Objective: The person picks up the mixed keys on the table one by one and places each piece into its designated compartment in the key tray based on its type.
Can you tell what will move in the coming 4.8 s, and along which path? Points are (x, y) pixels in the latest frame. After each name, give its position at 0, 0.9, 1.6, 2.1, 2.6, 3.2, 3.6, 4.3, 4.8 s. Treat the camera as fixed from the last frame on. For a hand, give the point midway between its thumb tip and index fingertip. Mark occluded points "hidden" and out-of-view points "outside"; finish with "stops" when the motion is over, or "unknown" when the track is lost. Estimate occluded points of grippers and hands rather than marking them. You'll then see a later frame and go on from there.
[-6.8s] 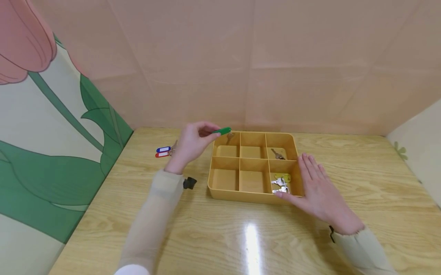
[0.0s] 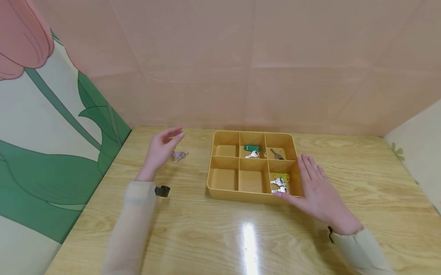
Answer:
key with purple tag: (180, 156) (180, 156) (180, 156) (180, 156) (183, 159) (184, 162) (185, 161) stops
left hand: (191, 131) (185, 138) (185, 147) (187, 154) (190, 158) (191, 162) (192, 161) stops

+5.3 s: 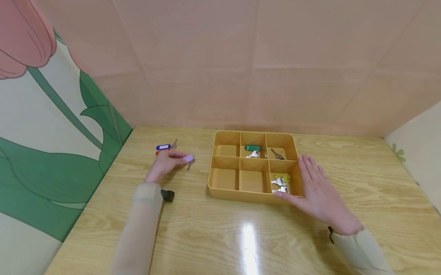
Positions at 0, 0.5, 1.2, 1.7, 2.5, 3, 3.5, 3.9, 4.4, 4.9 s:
key with purple tag: (189, 160) (190, 155) (191, 151) (195, 143) (201, 141) (202, 142) (202, 142) (204, 142) (212, 143) (220, 146)
left hand: (194, 158) (193, 150) (194, 141) (197, 137) (202, 134) (204, 135) (204, 135) (207, 135) (215, 137) (224, 138)

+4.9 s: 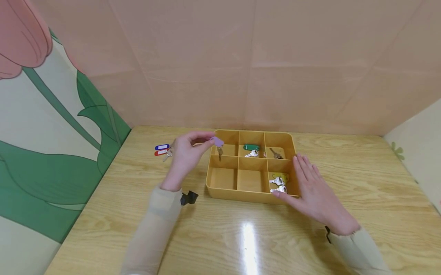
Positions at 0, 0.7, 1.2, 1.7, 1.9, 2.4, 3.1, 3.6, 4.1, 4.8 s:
key with purple tag: (218, 146) (236, 150) (244, 158) (248, 163) (250, 166) (250, 171) (247, 182) stops
left hand: (222, 137) (241, 143) (250, 149) (254, 155) (257, 158) (259, 160) (258, 156) (251, 152) (237, 147) (219, 145)

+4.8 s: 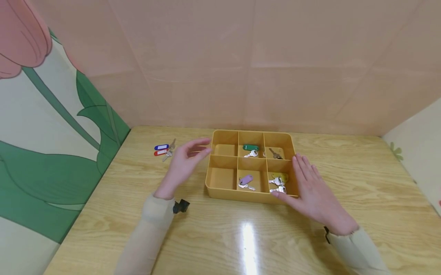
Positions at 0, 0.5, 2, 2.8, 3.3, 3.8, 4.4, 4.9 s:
left hand: (218, 145) (207, 144) (171, 137) (170, 142) (170, 147) (170, 153) stops

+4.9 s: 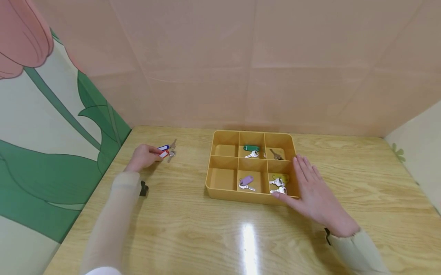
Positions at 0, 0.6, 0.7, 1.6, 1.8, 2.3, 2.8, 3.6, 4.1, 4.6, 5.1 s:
key with red tag: (166, 154) (166, 155) (166, 155) (170, 152) (172, 151) (177, 149) (181, 147) (190, 142) (193, 140) stops
left hand: (170, 156) (169, 154) (170, 153) (175, 147) (177, 146) (183, 145) (187, 144) (195, 138) (198, 135) stops

